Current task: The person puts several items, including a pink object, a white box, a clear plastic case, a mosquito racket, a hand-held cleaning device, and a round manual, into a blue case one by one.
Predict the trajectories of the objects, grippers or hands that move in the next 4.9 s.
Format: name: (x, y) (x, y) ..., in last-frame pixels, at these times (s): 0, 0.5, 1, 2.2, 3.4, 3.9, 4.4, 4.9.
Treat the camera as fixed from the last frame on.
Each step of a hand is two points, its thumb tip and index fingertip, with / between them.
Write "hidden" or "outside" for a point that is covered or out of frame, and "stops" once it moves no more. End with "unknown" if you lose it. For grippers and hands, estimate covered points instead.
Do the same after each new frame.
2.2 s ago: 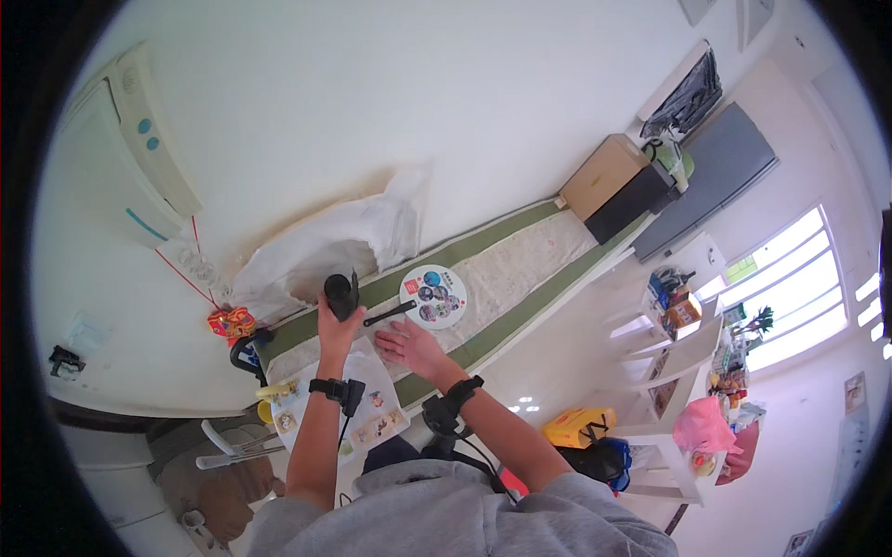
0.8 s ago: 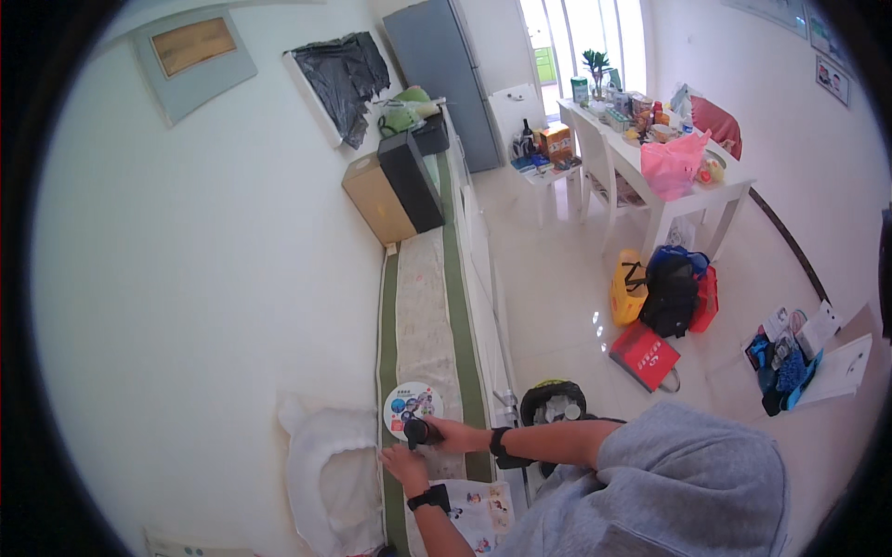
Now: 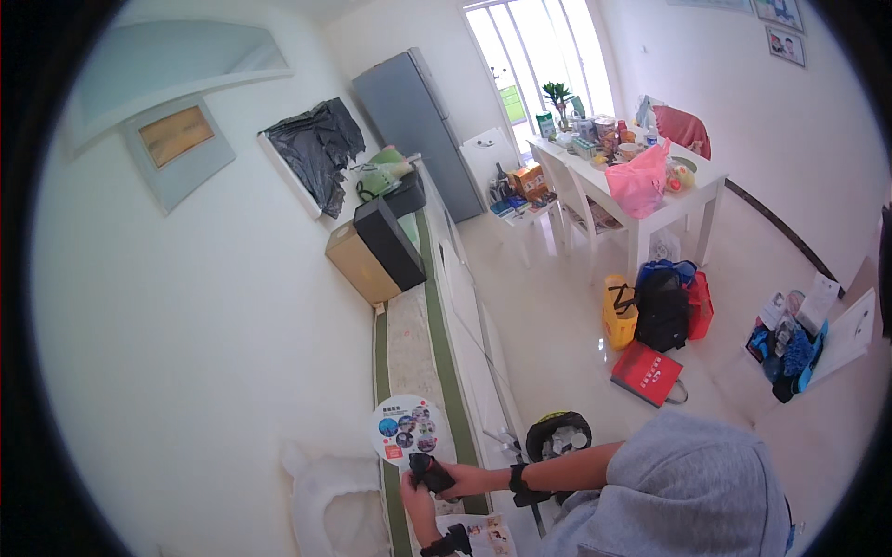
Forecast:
round white printed hand fan with black handle: (407, 429) (494, 396) (714, 333) (760, 323) (771, 309) (764, 320) (761, 326) (771, 315)
black handheld cleaning device: (432, 475) (552, 424) (733, 362) (777, 349) (770, 341) (777, 342) (779, 353) (780, 352)
left hand: (424, 481)/(419, 472) (552, 434)/(540, 422) (709, 375)/(713, 374) (762, 346)/(759, 351) (765, 327)/(763, 329) (757, 341)/(755, 345) (753, 346)/(747, 351) (779, 342)/(773, 350)
right hand: (442, 496)/(427, 473) (560, 452)/(539, 432) (724, 375)/(717, 368) (772, 354)/(768, 357) (767, 339)/(769, 346) (775, 343)/(776, 349) (777, 352)/(777, 360) (777, 350)/(777, 358)

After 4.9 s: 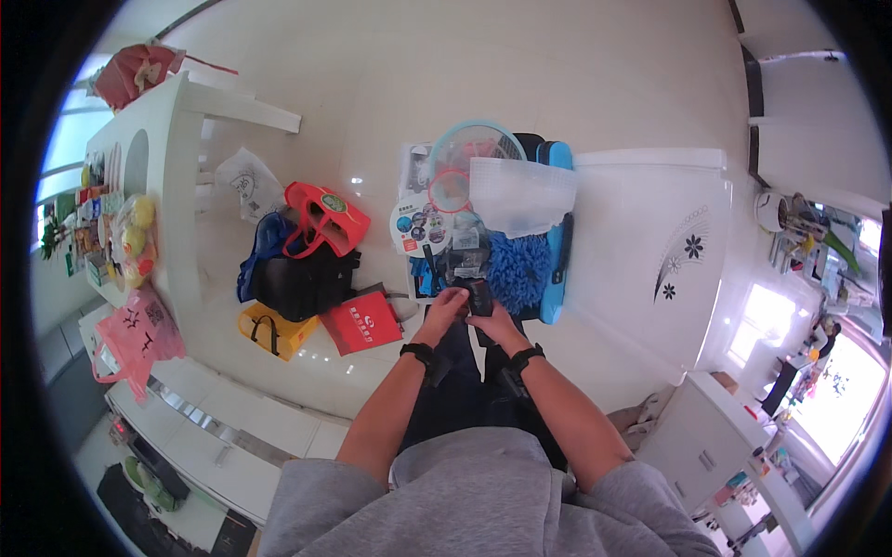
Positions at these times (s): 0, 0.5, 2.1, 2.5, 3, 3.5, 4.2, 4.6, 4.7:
black handheld cleaning device: (477, 297) (479, 279) (478, 295) (482, 288) (483, 276) (483, 283) (484, 294) stops
left hand: (464, 289)/(463, 289) (490, 292)/(480, 271) (493, 305)/(477, 286) (496, 298)/(479, 281) (483, 278)/(472, 259) (480, 286)/(474, 267) (487, 294)/(489, 287) (501, 295)/(501, 292) (516, 320)/(514, 315)
right hand: (468, 317)/(478, 302) (470, 305)/(490, 279) (470, 309)/(482, 297) (474, 308)/(490, 294) (479, 307)/(476, 307) (483, 317)/(481, 316) (482, 313)/(480, 310) (502, 313)/(501, 313) (502, 318)/(502, 318)

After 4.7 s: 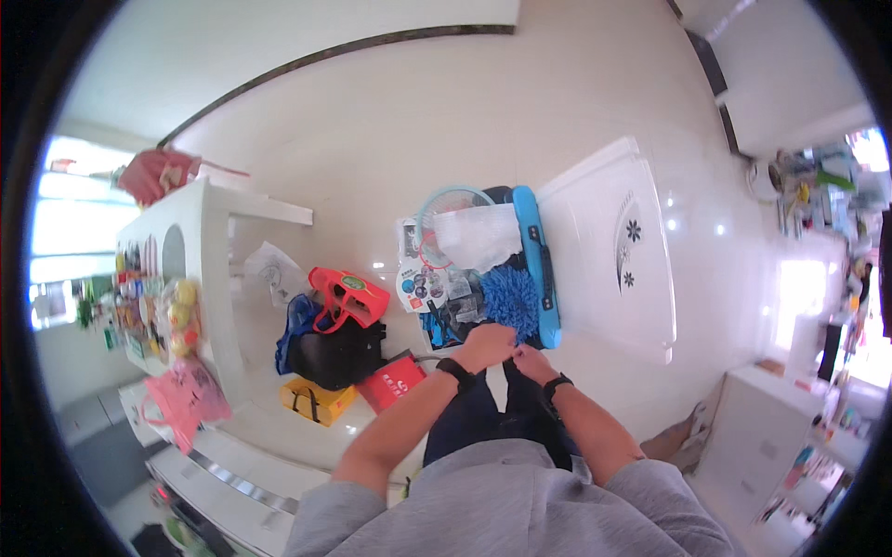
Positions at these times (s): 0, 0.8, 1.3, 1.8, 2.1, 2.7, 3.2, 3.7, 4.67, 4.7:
left hand: (515, 341)/(514, 337) outside outside outside outside outside unknown
right hand: (517, 351)/(518, 352) (536, 358)/(536, 356) (523, 351)/(520, 348) (476, 408)/(473, 395) (469, 417)/(467, 404) (372, 533)/(362, 486) (372, 549)/(357, 501) outside/(315, 534) (588, 420)/(593, 418) (587, 423)/(592, 421)

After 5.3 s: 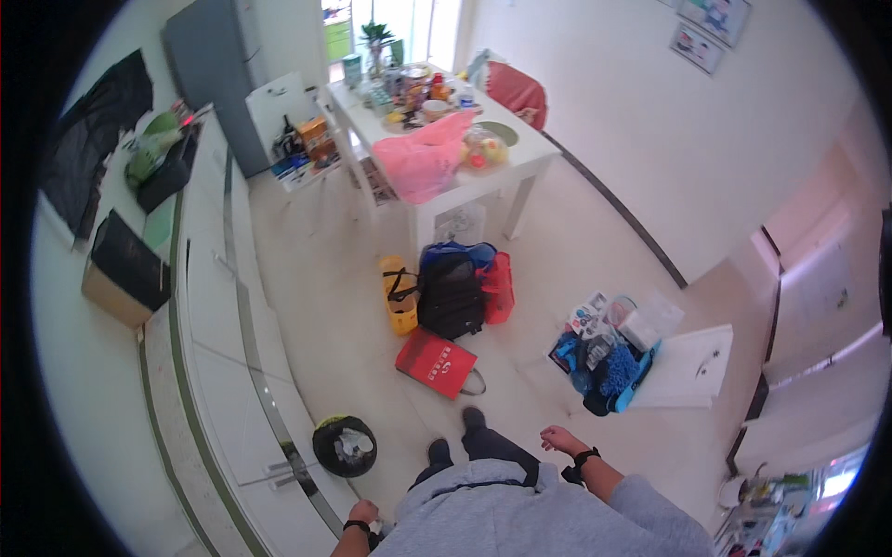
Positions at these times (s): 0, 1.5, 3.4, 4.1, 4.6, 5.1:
left hand: (378, 507)/(378, 508) (287, 367)/(291, 374) (254, 194)/(255, 198) (297, 137)/(297, 136) (310, 140)/(311, 133) (312, 141)/(311, 133)
right hand: (544, 438)/(542, 438) (407, 312)/(406, 317) (310, 103)/(313, 101) (314, 120)/(315, 123) (312, 134)/(321, 133) (313, 137)/(321, 135)

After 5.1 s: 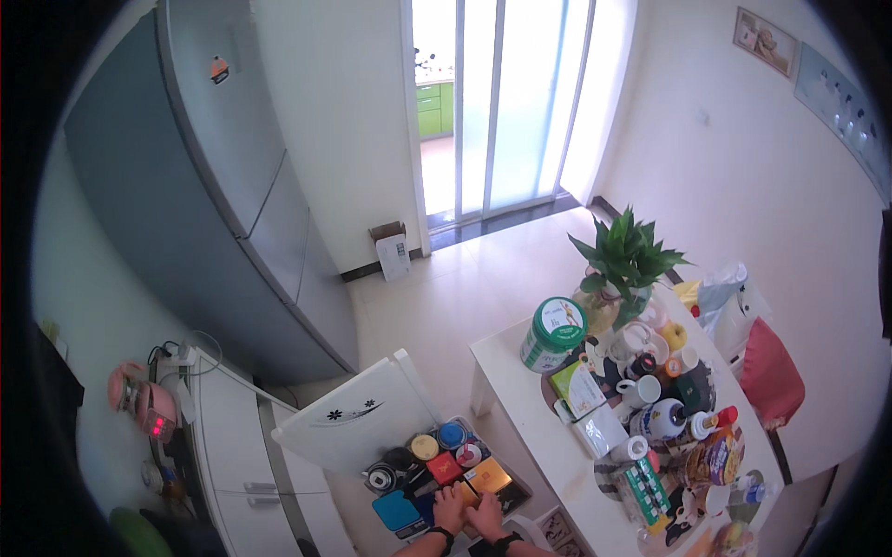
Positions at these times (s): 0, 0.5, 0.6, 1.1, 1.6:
orange-gold box: (467, 496) (471, 511) (470, 516) (452, 534) (446, 551)
left hand: (466, 508)/(455, 484) (481, 523)/(466, 501) (480, 525)/(465, 502) (466, 540)/(456, 512) outside/(442, 532)
right hand: (469, 507)/(482, 492) (472, 521)/(475, 498) (468, 524)/(469, 498) (454, 541)/(431, 518) outside/(422, 529)

